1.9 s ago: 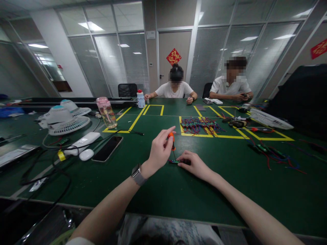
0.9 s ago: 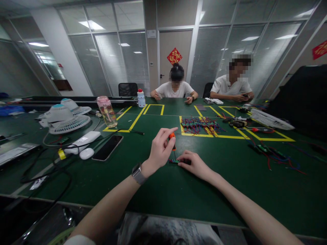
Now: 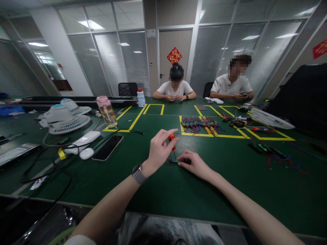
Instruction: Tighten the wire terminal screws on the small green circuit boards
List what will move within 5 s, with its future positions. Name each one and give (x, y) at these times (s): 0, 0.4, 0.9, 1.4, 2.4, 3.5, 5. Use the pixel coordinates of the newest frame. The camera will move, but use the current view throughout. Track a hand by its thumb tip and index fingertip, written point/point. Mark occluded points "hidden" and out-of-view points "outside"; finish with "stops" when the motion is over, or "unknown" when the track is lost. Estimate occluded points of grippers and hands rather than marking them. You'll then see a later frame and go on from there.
left hand: (176, 138)/(177, 131) (176, 139)/(177, 134) (173, 137)/(175, 128) (175, 138)/(176, 131) (175, 138)/(176, 131) (170, 134)/(175, 127) (175, 137)/(176, 133)

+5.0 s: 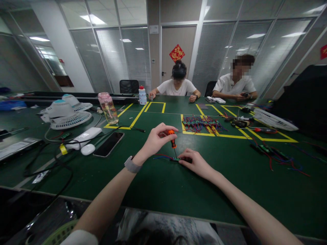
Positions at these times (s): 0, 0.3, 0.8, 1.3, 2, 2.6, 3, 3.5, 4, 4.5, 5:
left hand: (176, 135)/(178, 131) (172, 131)/(176, 123) (172, 133)/(176, 127) (175, 135)/(177, 127) (177, 135)/(173, 128) (176, 136)/(178, 127) (174, 133)/(176, 127) (174, 135)/(178, 127) stops

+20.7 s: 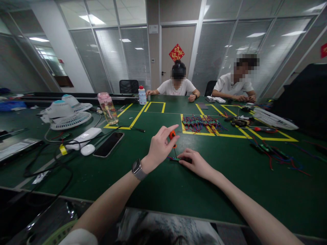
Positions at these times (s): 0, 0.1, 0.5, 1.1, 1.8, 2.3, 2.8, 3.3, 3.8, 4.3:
left hand: (177, 137)/(178, 126) (176, 136)/(177, 126) (174, 135)/(175, 127) (172, 132)/(175, 124) (172, 132)/(174, 125) (171, 133)/(176, 123) (171, 134)/(178, 128) (177, 136)/(177, 130) (176, 137)/(179, 130) (174, 134)/(176, 129)

